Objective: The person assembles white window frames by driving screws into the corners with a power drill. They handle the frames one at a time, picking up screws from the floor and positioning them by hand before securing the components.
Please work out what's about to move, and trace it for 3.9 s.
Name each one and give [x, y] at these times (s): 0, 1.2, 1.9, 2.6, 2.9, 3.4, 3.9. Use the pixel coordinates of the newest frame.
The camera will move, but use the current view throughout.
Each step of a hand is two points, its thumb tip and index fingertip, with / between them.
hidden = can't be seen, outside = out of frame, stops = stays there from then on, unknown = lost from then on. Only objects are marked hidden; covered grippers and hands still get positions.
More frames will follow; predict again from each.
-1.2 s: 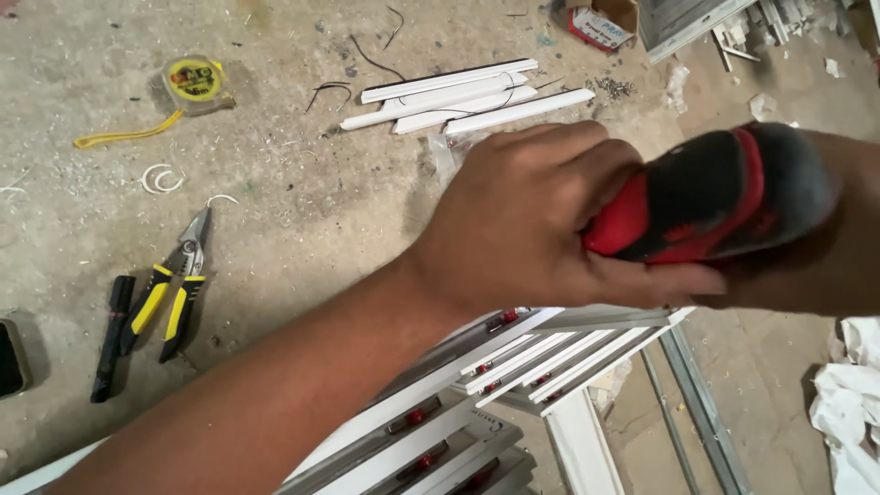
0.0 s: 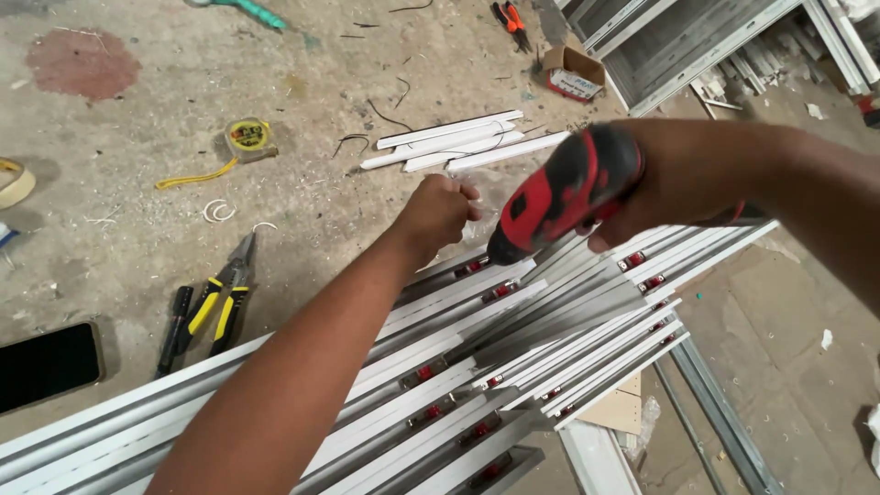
red and black cordless drill: [571, 190] [675, 278] [667, 298] [665, 316] [671, 315] [703, 258] [670, 250]
small dark screw: hidden [495, 196] [499, 222] [507, 249] [508, 248] hidden hidden
left hand: [463, 204]/[475, 199] [497, 213]/[502, 221] [501, 211]/[500, 228] [508, 234]/[503, 254] [512, 238]/[506, 256] [509, 257]/[509, 263] [484, 270]/[496, 276]
right hand: [587, 250]/[575, 203] [652, 313]/[647, 250] [646, 331]/[639, 285] [640, 357]/[653, 321] [654, 362]/[663, 300] [692, 318]/[679, 276] [671, 312]/[658, 244]

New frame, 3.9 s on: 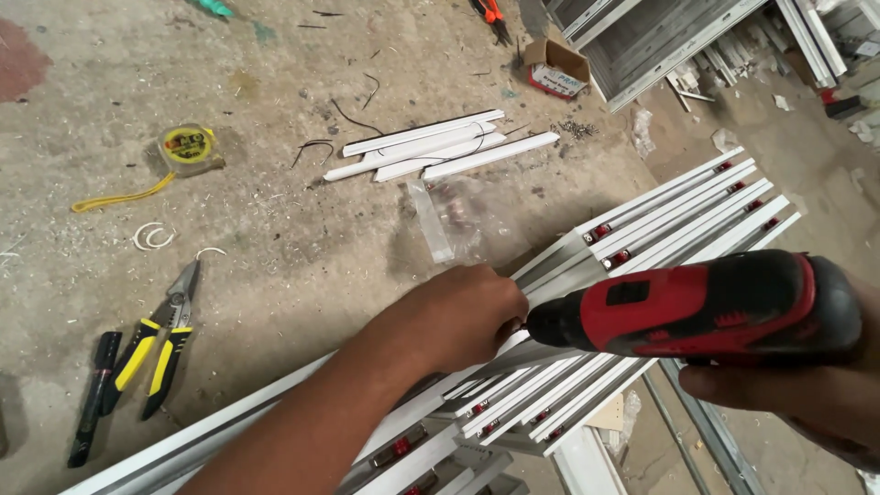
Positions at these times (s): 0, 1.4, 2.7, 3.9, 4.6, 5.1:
red and black cordless drill: [701, 311] [714, 308] [627, 282] [775, 236] [700, 453] [657, 481]
left hand: [489, 333]/[503, 340] [502, 326]/[519, 332] [616, 365]/[549, 307] [481, 241]/[473, 242] [449, 333]/[455, 329] [469, 343]/[458, 351]
right hand: [703, 386]/[686, 301] [794, 374]/[770, 308] [639, 355]/[605, 285] [760, 325]/[770, 268] outside/[663, 408] outside/[620, 451]

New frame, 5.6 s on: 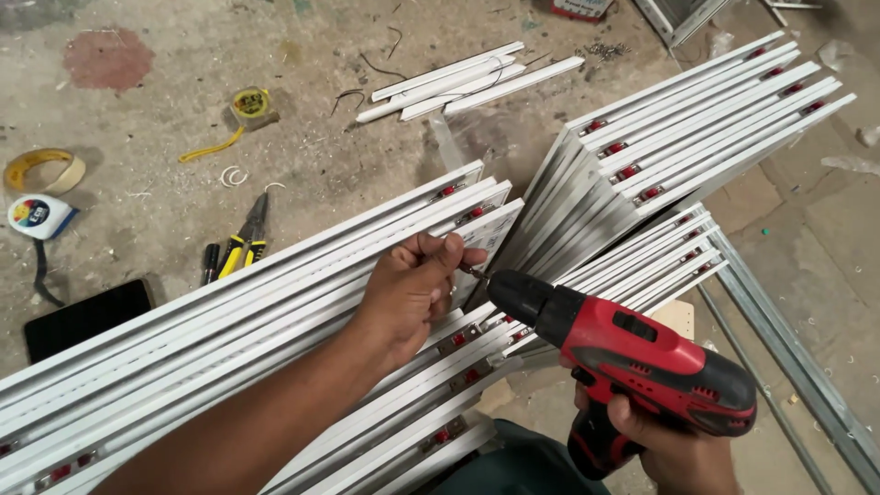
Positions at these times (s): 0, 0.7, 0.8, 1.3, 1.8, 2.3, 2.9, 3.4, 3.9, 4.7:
red and black cordless drill: [635, 364] [619, 387] [621, 392] [660, 369] [656, 313] [626, 286] [607, 278] [571, 228] [533, 195] [507, 211]
small dark screw: [459, 265] [462, 266] [466, 267] [473, 259] [435, 262] hidden hidden hidden hidden hidden
left hand: [453, 237]/[454, 252] [454, 242]/[458, 269] [457, 240]/[458, 268] [485, 230]/[479, 267] [440, 276]/[442, 267] [407, 279]/[421, 288] [411, 276]/[419, 287] [460, 206]/[463, 223] [501, 271]/[464, 217] [490, 275]/[453, 226]
right hand: [604, 400]/[599, 348] [587, 414]/[620, 321] [587, 414]/[621, 324] [626, 406]/[657, 313] [637, 378]/[646, 346] [621, 348]/[617, 279] [608, 343]/[596, 270] [587, 305]/[585, 245] [548, 268]/[539, 226] [533, 272]/[529, 222]

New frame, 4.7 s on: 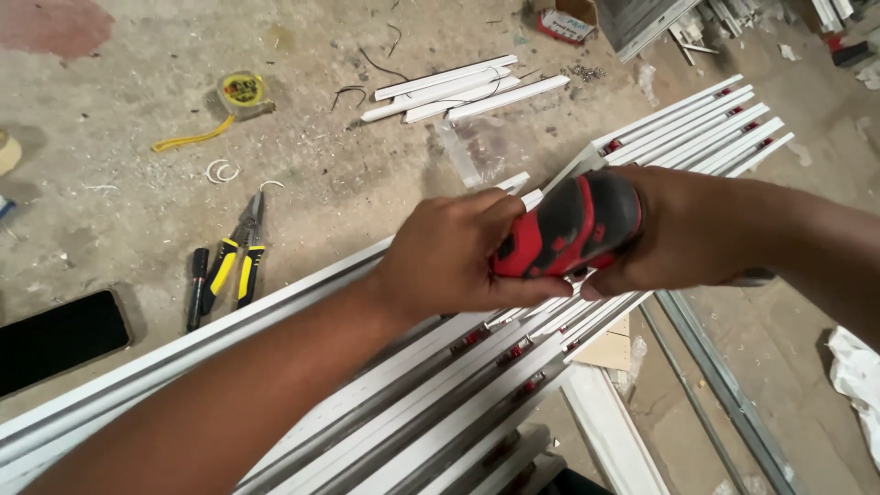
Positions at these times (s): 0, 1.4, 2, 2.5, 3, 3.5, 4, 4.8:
red and black cordless drill: [567, 228] [686, 396] [686, 366] [678, 354] [657, 356] [682, 359] [682, 327] [608, 348]
small dark screw: hidden [471, 226] [504, 240] [496, 242] [504, 255] hidden hidden hidden
left hand: [560, 299]/[508, 240] [464, 221]/[477, 211] [495, 219]/[498, 231] [496, 223]/[497, 236] [500, 237]/[502, 249] [487, 291]/[483, 291] [483, 302]/[463, 309] [454, 234]/[466, 222]
right hand: [588, 293]/[575, 238] [681, 414]/[658, 362] [675, 387]/[658, 333] [661, 381]/[648, 325] [640, 404]/[645, 353] [685, 414]/[671, 357] [713, 388]/[695, 339] [620, 409]/[615, 372]

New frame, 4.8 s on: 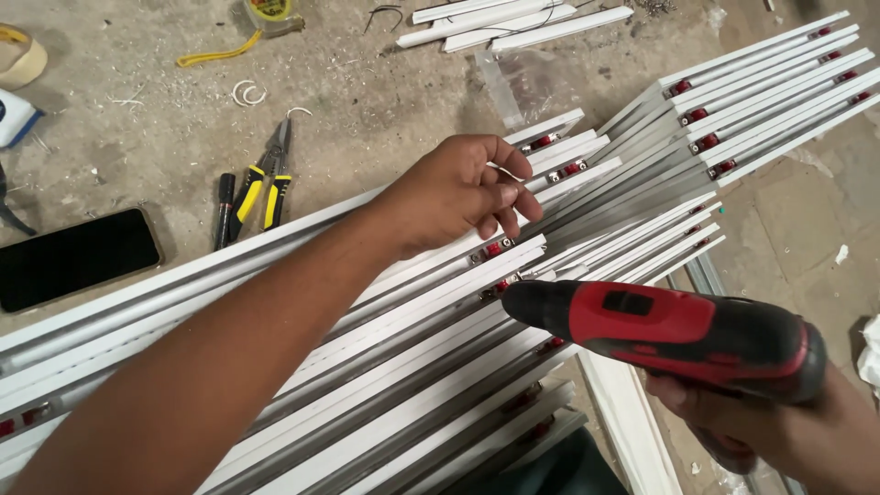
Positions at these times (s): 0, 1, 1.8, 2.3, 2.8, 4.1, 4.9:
red and black cordless drill: [663, 333] [754, 381] [738, 396] [742, 365] [748, 330] [708, 266] [676, 220]
small dark screw: hidden [532, 277] [546, 291] [539, 334] hidden hidden hidden
left hand: [512, 191]/[526, 179] [525, 297]/[539, 290] [546, 308]/[552, 308] [529, 340]/[522, 351] [542, 294]/[540, 285] [511, 279]/[541, 267] [605, 310]/[575, 251]
right hand: [669, 398]/[666, 358] [745, 451]/[739, 383] [728, 458]/[735, 398] unknown

